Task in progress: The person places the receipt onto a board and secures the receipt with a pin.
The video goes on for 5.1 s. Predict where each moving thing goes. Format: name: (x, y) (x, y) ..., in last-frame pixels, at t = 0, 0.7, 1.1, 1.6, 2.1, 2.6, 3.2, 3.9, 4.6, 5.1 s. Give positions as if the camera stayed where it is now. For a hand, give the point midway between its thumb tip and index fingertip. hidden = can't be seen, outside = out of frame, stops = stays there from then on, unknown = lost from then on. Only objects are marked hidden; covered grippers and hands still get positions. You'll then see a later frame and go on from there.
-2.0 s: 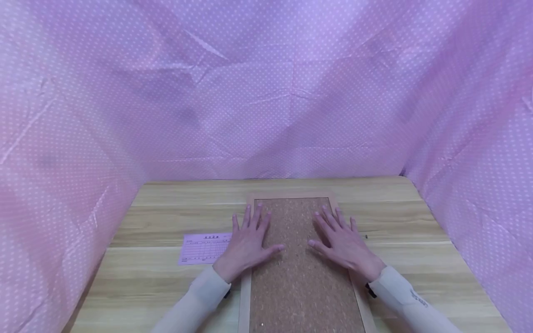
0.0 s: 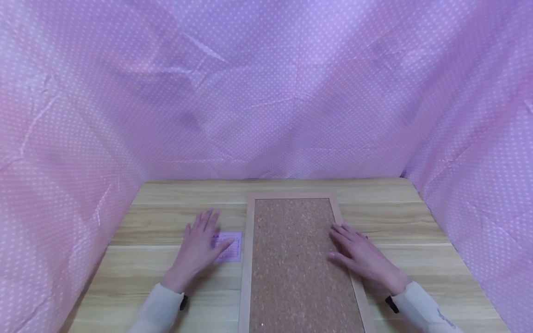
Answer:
pink paper receipt: (214, 248) (214, 248) (214, 248) (214, 248) (211, 249) (207, 245) (203, 238) (224, 236) (249, 232) (262, 231)
left hand: (221, 228) (197, 225) (189, 230) (186, 240) (183, 245) (176, 243) (169, 236) (188, 231) (216, 226) (229, 225)

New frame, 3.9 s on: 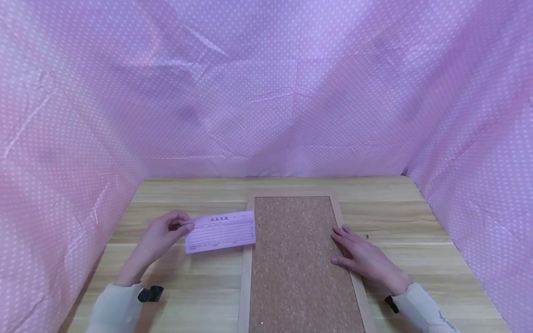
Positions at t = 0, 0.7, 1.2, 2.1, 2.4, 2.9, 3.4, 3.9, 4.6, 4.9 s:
pink paper receipt: (221, 231) (246, 228) (259, 227) (273, 230) (277, 230) (282, 230) (287, 230) (289, 229) stops
left hand: (187, 227) (215, 222) (228, 221) (242, 224) (246, 225) (252, 225) (257, 224) (259, 222) (261, 218) (263, 218)
right hand: (332, 248) (332, 248) (332, 248) (329, 244) (327, 239) (321, 232) (319, 226) stops

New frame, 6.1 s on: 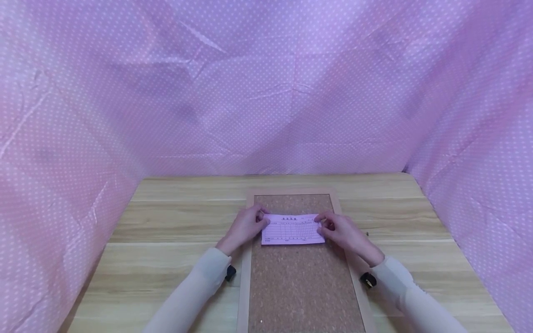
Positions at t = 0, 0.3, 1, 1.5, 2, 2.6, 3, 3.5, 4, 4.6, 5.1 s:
left hand: (266, 219) (267, 219) (267, 222) (267, 221) (268, 230) (265, 232) stops
right hand: (317, 228) (317, 229) (317, 230) (318, 231) (317, 231) (317, 230) (316, 231) (336, 218) (364, 217) (371, 232) (369, 234)

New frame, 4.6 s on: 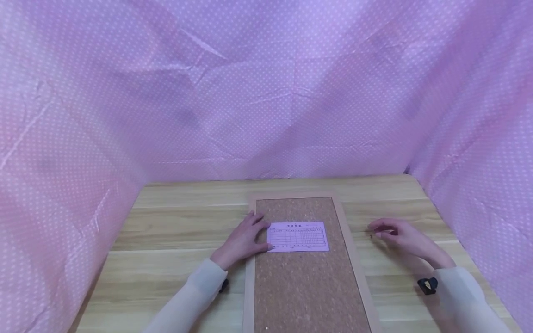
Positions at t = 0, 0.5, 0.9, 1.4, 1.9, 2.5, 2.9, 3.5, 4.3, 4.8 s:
small dark push pin: (371, 235) (371, 235) (370, 234) (371, 235) (370, 235) (373, 233) (374, 231) (372, 227) (355, 224) (340, 222)
right hand: (374, 234) (373, 236) (373, 237) (373, 239) (373, 239) (375, 235) (377, 232) (374, 228) (356, 225) (340, 223)

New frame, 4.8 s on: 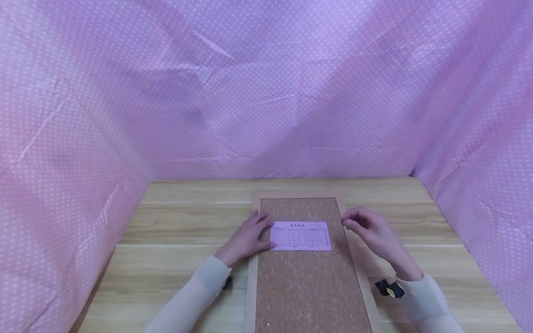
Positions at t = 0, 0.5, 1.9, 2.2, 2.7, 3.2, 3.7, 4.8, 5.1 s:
small dark push pin: (343, 222) (330, 218) (305, 216) (302, 217) (301, 217) (300, 219) (299, 224) stops
right hand: (343, 223) (331, 221) (305, 217) (302, 218) (300, 220) (300, 221) (299, 224) stops

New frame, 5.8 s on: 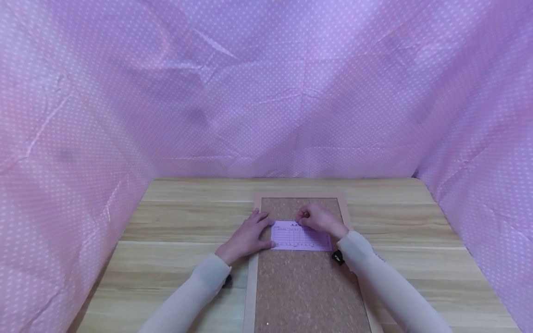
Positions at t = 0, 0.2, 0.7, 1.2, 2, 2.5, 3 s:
right hand: (298, 225) (298, 225) (298, 225) (298, 224) (298, 223) (301, 216) (318, 206)

